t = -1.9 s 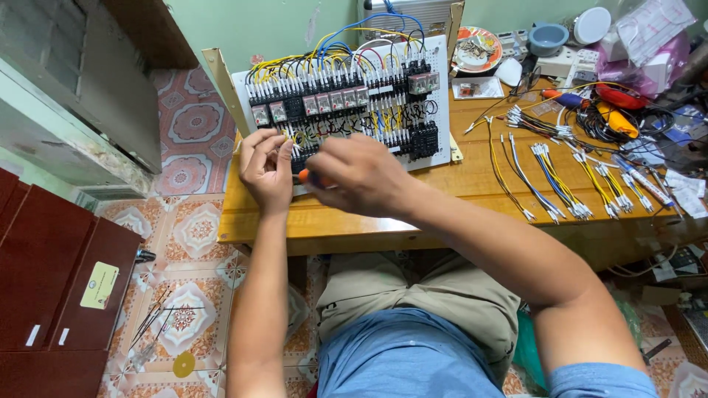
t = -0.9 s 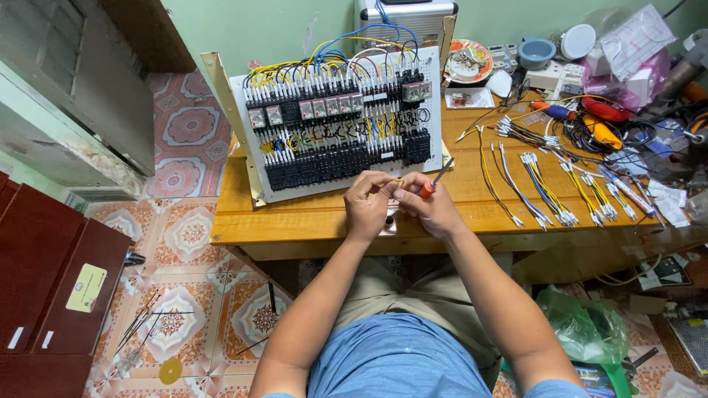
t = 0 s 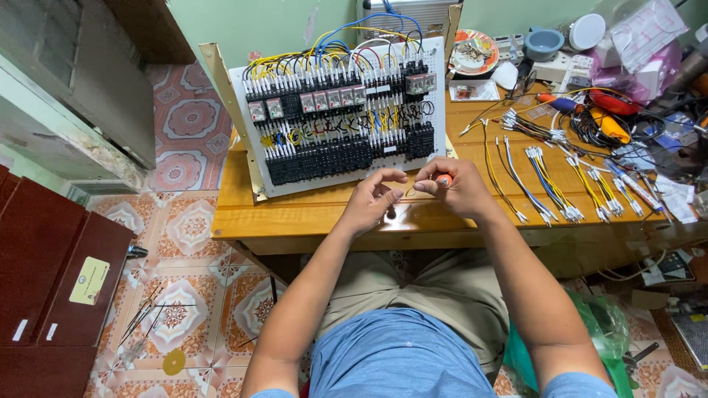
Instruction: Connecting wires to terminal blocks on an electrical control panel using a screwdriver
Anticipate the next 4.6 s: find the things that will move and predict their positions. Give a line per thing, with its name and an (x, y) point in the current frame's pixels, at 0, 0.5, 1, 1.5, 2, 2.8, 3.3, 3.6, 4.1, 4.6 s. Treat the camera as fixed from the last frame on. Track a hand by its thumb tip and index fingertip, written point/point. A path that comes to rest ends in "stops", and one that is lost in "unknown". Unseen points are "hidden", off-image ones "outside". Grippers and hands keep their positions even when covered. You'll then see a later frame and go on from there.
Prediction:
orange and blue screwdriver: (444, 180) (445, 180) (437, 179) (442, 173) (445, 173) (447, 182) (452, 183) (455, 185) (461, 185) (461, 186)
left hand: (406, 191)/(405, 174) (410, 193)/(411, 194) (409, 190)/(406, 191) (403, 188)/(402, 195) (400, 186)/(398, 196) (402, 189)/(399, 192) (400, 185)/(397, 186) (400, 182)/(400, 191) (396, 182)/(395, 187) (391, 178)/(391, 188)
right hand: (414, 187)/(415, 182) (418, 188)/(418, 180) (418, 189)/(418, 174) (411, 181)/(414, 171) (411, 177)/(415, 168) (410, 184)/(413, 176) (416, 179)/(421, 173) (418, 179)/(422, 173) (423, 175)/(428, 170) (423, 177)/(428, 172)

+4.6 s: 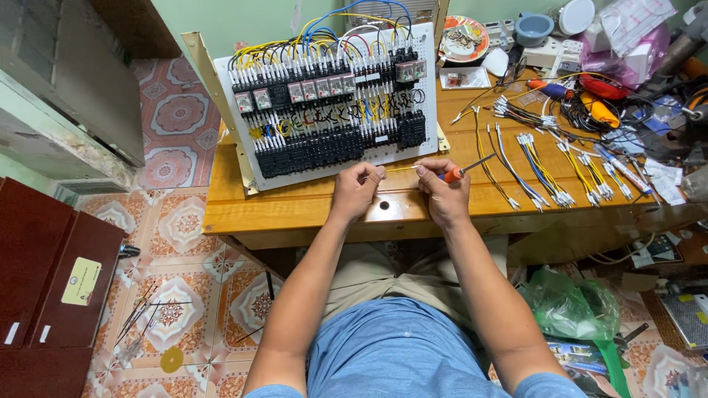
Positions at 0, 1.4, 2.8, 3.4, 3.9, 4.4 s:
orange and blue screwdriver: (454, 175) (462, 174) (444, 173) (449, 180) (442, 190) (504, 179)
short yellow jumper wire: (400, 169) (401, 169) (402, 181) (409, 185) (413, 188) (454, 174)
left hand: (383, 169)/(383, 178) (379, 165)/(379, 175) (390, 182)/(385, 181) (395, 187)/(392, 186) (398, 188)/(396, 186) (399, 192)/(394, 176)
right hand: (415, 166)/(421, 161) (422, 165)/(428, 161) (413, 172)/(416, 165) (423, 187)/(424, 180) (443, 193)/(432, 187) (482, 185)/(483, 181)

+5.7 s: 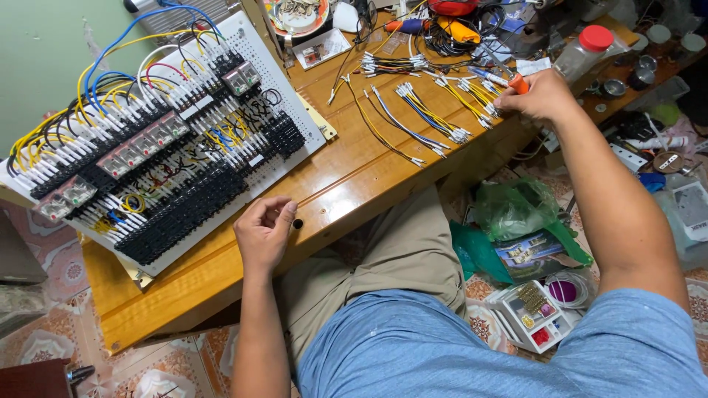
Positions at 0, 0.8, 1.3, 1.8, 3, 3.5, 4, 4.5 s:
orange and blue screwdriver: (517, 83) (436, 37) (423, 30) (419, 32) (517, 80) (512, 82) (514, 77) (375, 117)
short yellow jumper wire: (493, 103) (418, 56) (408, 52) (409, 46) (495, 96) hidden hidden hidden
left hand: (293, 203)/(291, 201) (289, 204)/(287, 203) (288, 203)/(288, 205) (288, 202)/(287, 200) (287, 202)/(287, 201) (288, 202)/(288, 202) (286, 205)/(284, 205) (138, 233)/(137, 223)
right hand: (496, 103)/(502, 101) (419, 56)/(425, 49) (412, 54)/(412, 50) (406, 59)/(413, 55) (499, 100)/(509, 102) (495, 101)/(502, 102) (491, 90)/(499, 90) (387, 130)/(386, 101)

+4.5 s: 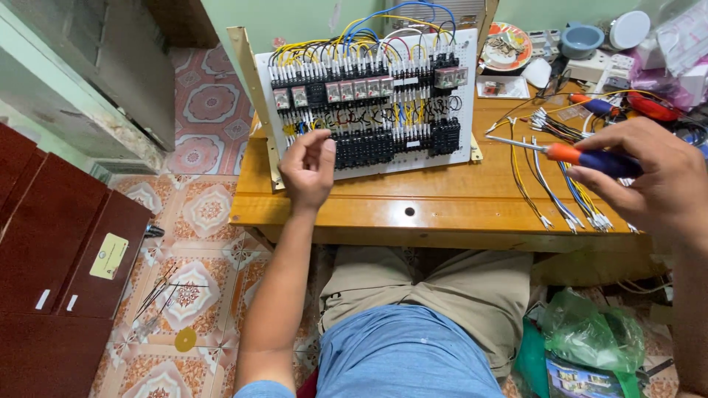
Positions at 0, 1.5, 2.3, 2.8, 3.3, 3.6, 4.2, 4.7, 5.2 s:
left hand: (329, 143)/(330, 136) (318, 138)/(320, 125) (305, 166)/(304, 156) (299, 177)/(296, 169) (306, 153)/(301, 147) (307, 137)/(302, 132) (299, 132)/(299, 121) stops
right hand: (569, 169)/(584, 146) (275, 134)/(282, 130) (280, 126)/(271, 119) (272, 125)/(273, 124) (293, 111)/(279, 104) (295, 110)/(280, 102) (296, 109)/(287, 104) (295, 113)/(282, 104) (294, 107)/(288, 105)

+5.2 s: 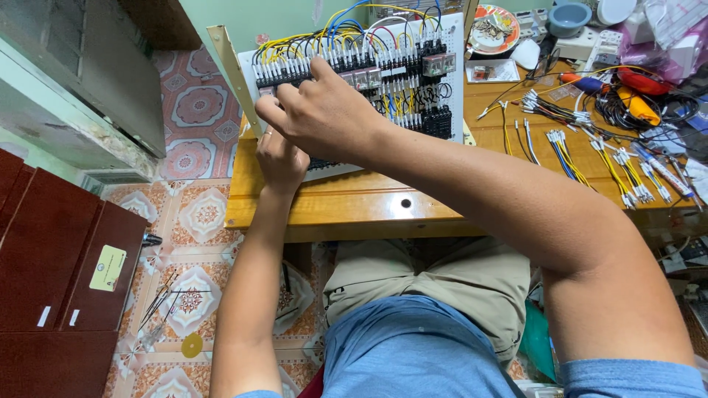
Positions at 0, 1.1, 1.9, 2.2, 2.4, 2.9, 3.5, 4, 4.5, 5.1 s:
orange and blue screwdriver: hidden (321, 118) (320, 142) hidden hidden hidden hidden (305, 130) stops
left hand: (293, 131)/(293, 122) (290, 133)/(307, 119) (295, 125)/(308, 121) (302, 128)/(307, 122) (304, 125)/(307, 120) (310, 126)/(309, 118) (305, 124)/(306, 111) stops
right hand: (287, 109)/(282, 109) (315, 121)/(329, 110) (313, 148)/(317, 136) (307, 163)/(297, 144) (296, 178)/(286, 170) (288, 182)/(278, 176) (294, 178)/(280, 171) (293, 169)/(277, 158) (294, 164)/(284, 155) (299, 168)/(295, 164)

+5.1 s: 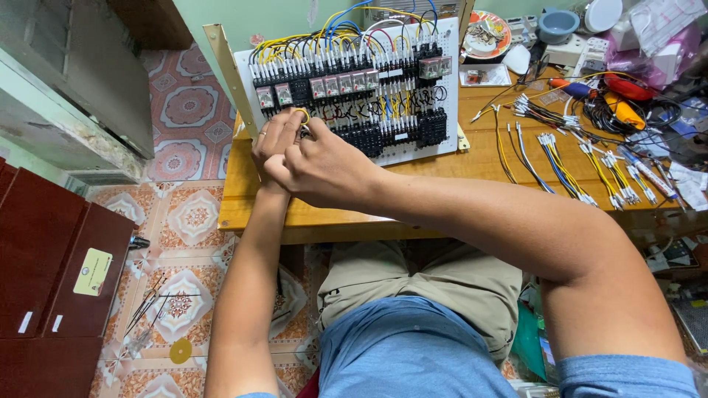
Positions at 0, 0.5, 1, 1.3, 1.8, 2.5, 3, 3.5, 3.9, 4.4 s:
orange and blue screwdriver: (303, 132) (305, 131) (306, 130) (384, 113) (438, 157) (447, 164) (443, 172) (440, 172) (437, 180) (434, 179)
short yellow jumper wire: (304, 114) (304, 115) (303, 115) (299, 115) (401, 160) (404, 163) (401, 173) (397, 191) stops
left hand: (303, 123)/(301, 112) (303, 123)/(303, 113) (301, 121)/(302, 115) (302, 121)/(301, 117) (399, 166)/(400, 161) (390, 172)/(392, 166) (389, 178)/(387, 172) (385, 186)/(383, 189) (380, 185)/(378, 187) (388, 188)/(382, 188)
right hand: (300, 168)/(295, 163) (288, 170)/(278, 164) (297, 175)/(295, 159) (402, 118)/(405, 106) (418, 164)/(412, 164) (417, 168)/(419, 167) (417, 179)/(419, 173) (416, 184)/(415, 179) (412, 189)/(413, 189) (413, 183)/(414, 185)

